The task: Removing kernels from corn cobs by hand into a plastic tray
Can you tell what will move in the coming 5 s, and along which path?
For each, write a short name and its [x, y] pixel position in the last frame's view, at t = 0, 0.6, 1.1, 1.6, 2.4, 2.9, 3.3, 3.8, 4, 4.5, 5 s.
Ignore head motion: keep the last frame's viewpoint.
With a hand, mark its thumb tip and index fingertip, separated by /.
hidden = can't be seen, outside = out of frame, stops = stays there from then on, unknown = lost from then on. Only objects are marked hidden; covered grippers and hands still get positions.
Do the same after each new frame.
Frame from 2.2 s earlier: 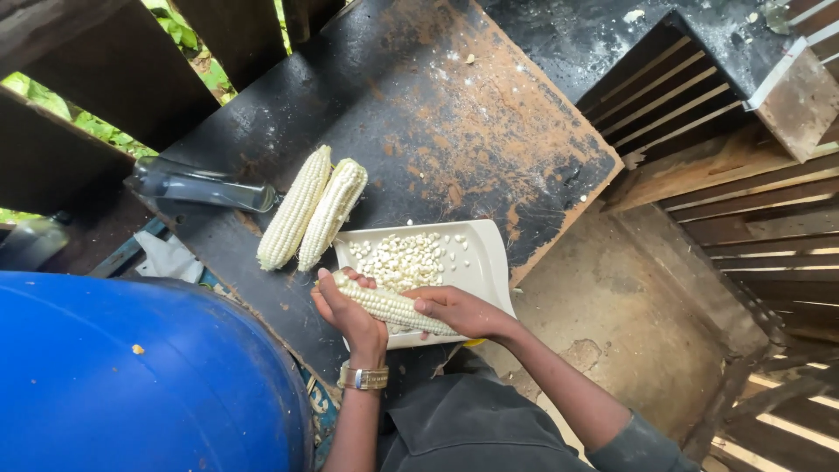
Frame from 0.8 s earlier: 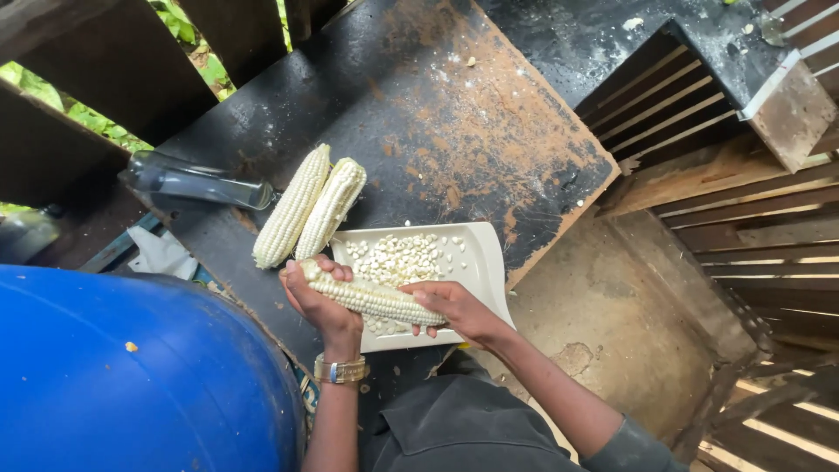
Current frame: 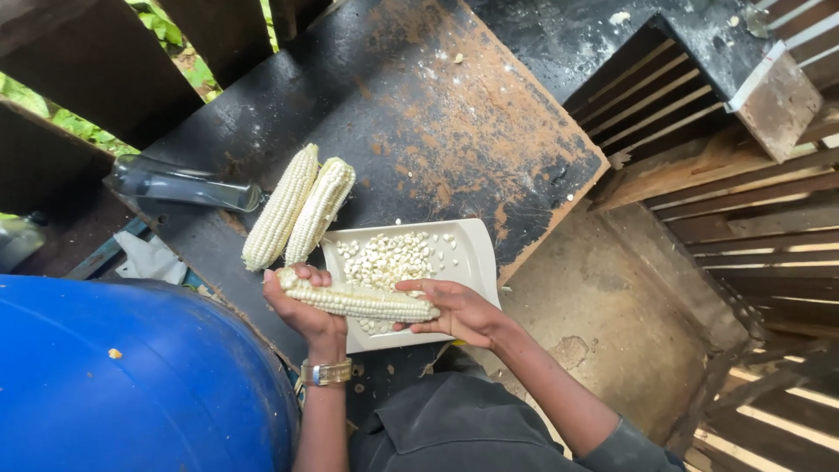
white corn cob: [358, 300] [361, 302] [357, 301] [357, 301] [399, 323] [406, 323] [390, 320] [401, 318] [374, 307] [369, 309] [364, 309]
left hand: [269, 274]/[295, 280] [270, 271]/[298, 281] [269, 272]/[294, 284] [266, 275]/[288, 281] [348, 269]/[358, 275] [328, 275]/[344, 281] [316, 273]/[334, 278] [325, 272]/[339, 277] [297, 273]/[312, 278] [293, 269]/[304, 275] [286, 271]/[301, 279]
right hand: [420, 287]/[397, 287] [416, 295]/[399, 297] [424, 290]/[400, 290] [427, 276]/[399, 279] [375, 278]/[374, 306] [392, 298]/[383, 307] [394, 311]/[394, 329] [411, 285]/[390, 286] [392, 314]/[385, 320] [390, 296]/[382, 311] [392, 306]/[380, 317]

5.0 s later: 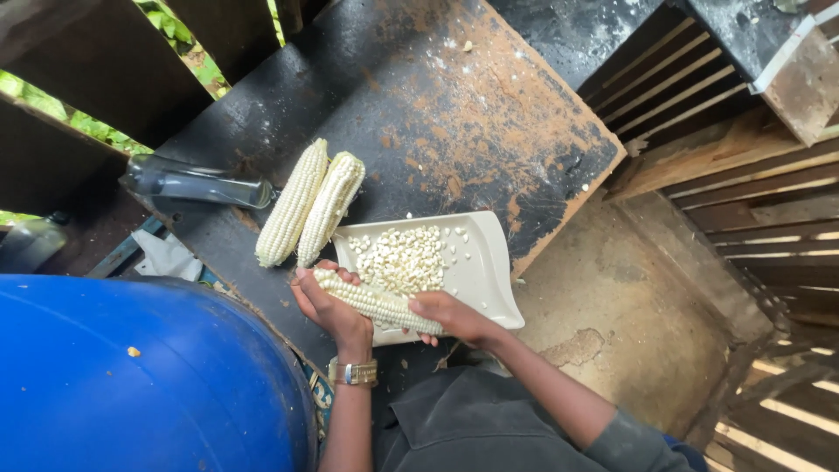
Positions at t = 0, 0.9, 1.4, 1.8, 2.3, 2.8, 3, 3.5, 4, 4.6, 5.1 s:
white corn cob: [379, 304] [376, 300] [378, 298] [380, 301] [427, 321] [429, 323] [439, 326] stops
left hand: [301, 267]/[316, 275] [291, 264]/[314, 267] [296, 265]/[314, 272] [295, 269]/[315, 275] [354, 267]/[368, 276] [358, 268]/[374, 275] [367, 267]/[384, 276] [372, 268]/[388, 276] [374, 263]/[389, 272] [378, 265]/[394, 273] [369, 266]/[386, 274]
right hand: [407, 301]/[394, 312] [425, 293]/[408, 296] [432, 295]/[415, 294] [433, 298]/[418, 295] [407, 293]/[398, 296] [409, 286]/[397, 311] [404, 277]/[393, 307] [405, 284]/[410, 305] [410, 279]/[411, 294] [406, 263]/[402, 286] [405, 255]/[404, 261]

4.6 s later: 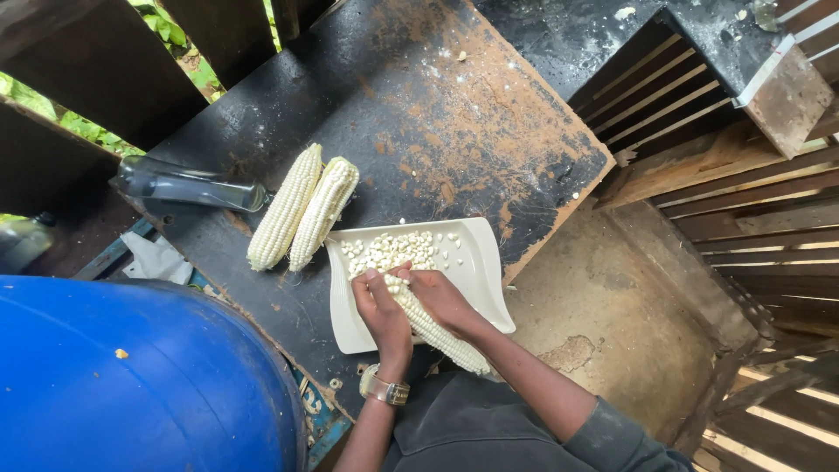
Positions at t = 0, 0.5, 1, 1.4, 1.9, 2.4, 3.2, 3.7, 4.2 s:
white corn cob: [434, 329] [431, 328] [438, 340] [436, 344] [435, 345] [436, 342] [434, 339] [433, 346] [434, 348]
left hand: [372, 266]/[388, 275] [363, 268]/[380, 276] [374, 273]/[395, 285] [375, 274]/[393, 287] [373, 276]/[394, 287] [371, 272]/[394, 284] [375, 268]/[400, 282] [378, 273]/[399, 291] [379, 273]/[396, 291]
right hand: [400, 265]/[396, 288] [399, 257]/[397, 264] [402, 276]/[389, 279] [415, 264]/[399, 282] [395, 275]/[387, 301] [403, 272]/[389, 296] [405, 276]/[389, 283] [408, 276]/[391, 283] [423, 274]/[399, 280]

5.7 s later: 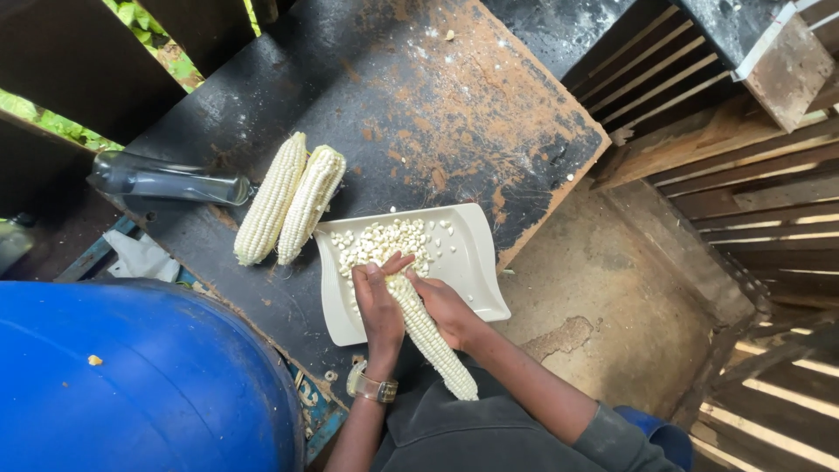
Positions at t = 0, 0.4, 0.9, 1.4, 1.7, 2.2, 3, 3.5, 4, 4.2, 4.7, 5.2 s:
white corn cob: [429, 337] [426, 336] [431, 319] [417, 307] [411, 313] [411, 321] [401, 307] [396, 306] [384, 306] [383, 304] [369, 289] [362, 294]
left hand: [369, 264]/[391, 276] [354, 266]/[371, 270] [357, 258]/[390, 255] [369, 257]/[373, 258] [366, 255]/[370, 263] [350, 265]/[346, 258] [321, 269]/[312, 263] [310, 269]/[302, 264] [299, 269]/[291, 263] [301, 264]/[294, 259] [352, 259]/[343, 257] [347, 271]/[335, 262]
right hand: [423, 271]/[409, 287] [432, 301]/[417, 303] [418, 305]/[407, 293] [385, 292]/[395, 290] [393, 268]/[392, 302] [399, 280]/[391, 299] [401, 298]/[400, 318] [397, 299]/[402, 325] [403, 291]/[401, 320] [405, 287]/[398, 313] stops

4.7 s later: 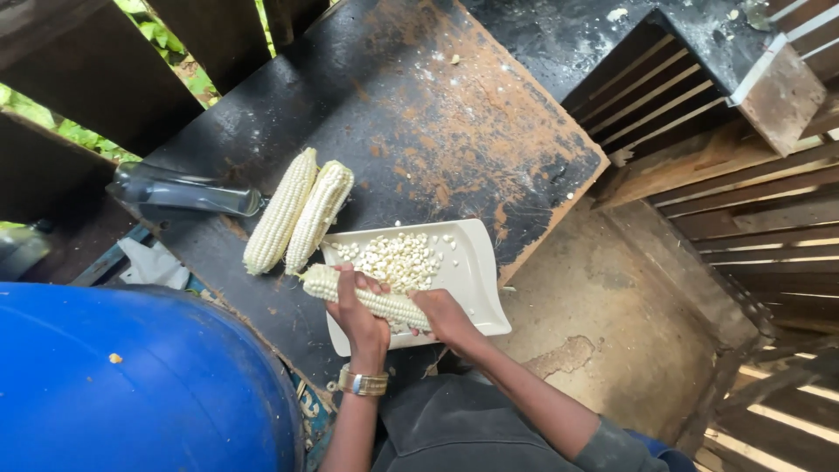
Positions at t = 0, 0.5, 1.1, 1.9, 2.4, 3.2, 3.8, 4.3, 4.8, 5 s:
white corn cob: [370, 299] [363, 304] [361, 303] [355, 302] stops
left hand: [353, 269]/[344, 268] [348, 281]/[336, 272] [340, 280]/[326, 270] [322, 279]/[312, 266] [315, 278]/[307, 260] [313, 277]/[301, 262] [315, 279]/[304, 264] [313, 279]/[302, 266] [316, 280]/[307, 267] [318, 277]/[312, 269]
right hand: [406, 293]/[401, 317] [403, 294]/[396, 318] [411, 283]/[399, 305] [411, 300]/[397, 306] [415, 320]/[393, 313] [414, 317]/[398, 302] [410, 314]/[394, 303] [421, 311]/[399, 300] [417, 308]/[403, 291] [413, 308]/[400, 290]

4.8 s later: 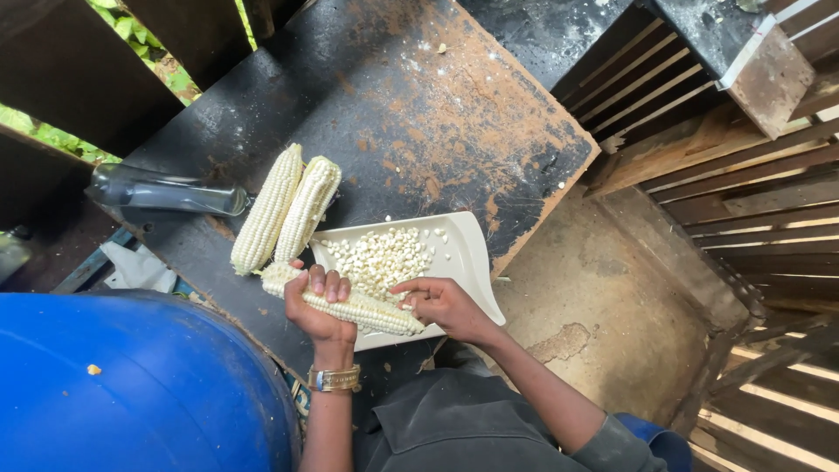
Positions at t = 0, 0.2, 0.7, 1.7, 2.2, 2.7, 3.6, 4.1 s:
white corn cob: [343, 303] [342, 300] [387, 298] [395, 324] [390, 321] [388, 313] [372, 298] [370, 293]
left hand: [307, 277]/[298, 264] [309, 274]/[303, 266] [326, 264]/[332, 255] [332, 277]/[345, 280] [330, 275]/[342, 278] [320, 276]/[337, 280] [339, 264]/[317, 263] [345, 262]/[320, 256]
right hand: [411, 303]/[396, 286] [407, 304]/[394, 285] [401, 298]/[389, 297] [377, 292]/[369, 303] [381, 278]/[374, 296] [389, 293]/[379, 304] [377, 293]/[367, 296] [382, 288]/[373, 294]

